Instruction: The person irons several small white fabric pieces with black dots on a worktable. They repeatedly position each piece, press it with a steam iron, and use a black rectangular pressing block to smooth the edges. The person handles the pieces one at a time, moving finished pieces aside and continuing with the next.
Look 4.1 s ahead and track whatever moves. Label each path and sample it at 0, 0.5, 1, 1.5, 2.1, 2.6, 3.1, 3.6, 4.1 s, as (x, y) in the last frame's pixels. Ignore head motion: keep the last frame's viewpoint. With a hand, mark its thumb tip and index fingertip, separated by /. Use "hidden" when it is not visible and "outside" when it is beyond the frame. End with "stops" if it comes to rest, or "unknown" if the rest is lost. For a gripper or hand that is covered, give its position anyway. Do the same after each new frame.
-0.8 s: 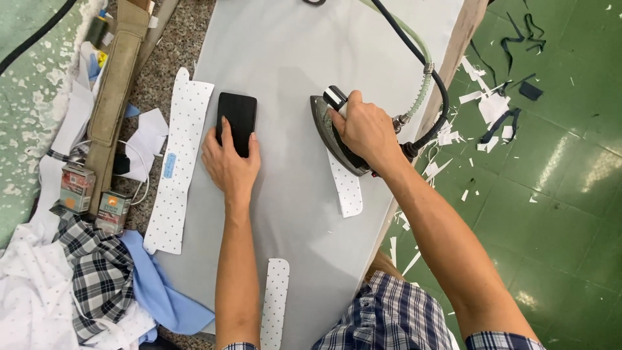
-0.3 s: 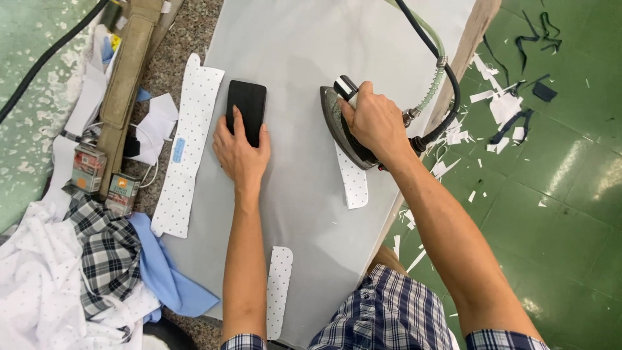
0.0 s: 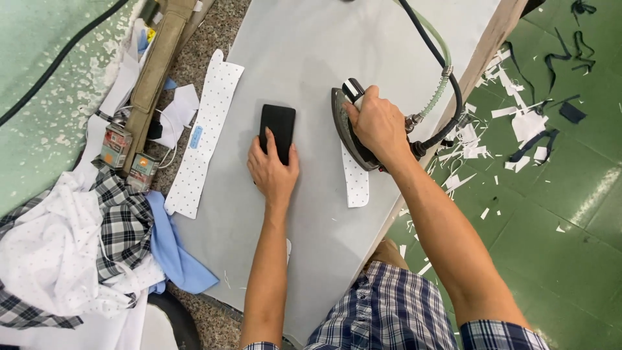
steam iron: (360, 127) (367, 121) (411, 21) (417, 23) (412, 25) (407, 42) (405, 79) (398, 84) (400, 84)
black rectangular pressing block: (277, 133) (285, 140) (347, 112) (253, 167) stops
small white dotted fabric piece: (356, 173) (356, 173) (356, 173) (356, 173) (356, 173) (357, 145) stops
left hand: (292, 144)/(268, 129) (301, 151)/(278, 135) (365, 114)/(344, 95) (341, 141)/(324, 138) (377, 119)/(359, 107) (372, 125)/(361, 112) stops
right hand: (346, 106)/(368, 110) (353, 109)/(372, 106) (434, 33)/outside (456, 33)/(440, 11) (406, 22)/outside (404, 40)/(411, 18) (397, 89)/(403, 66) (394, 96)/(402, 75) (395, 94)/(407, 77)

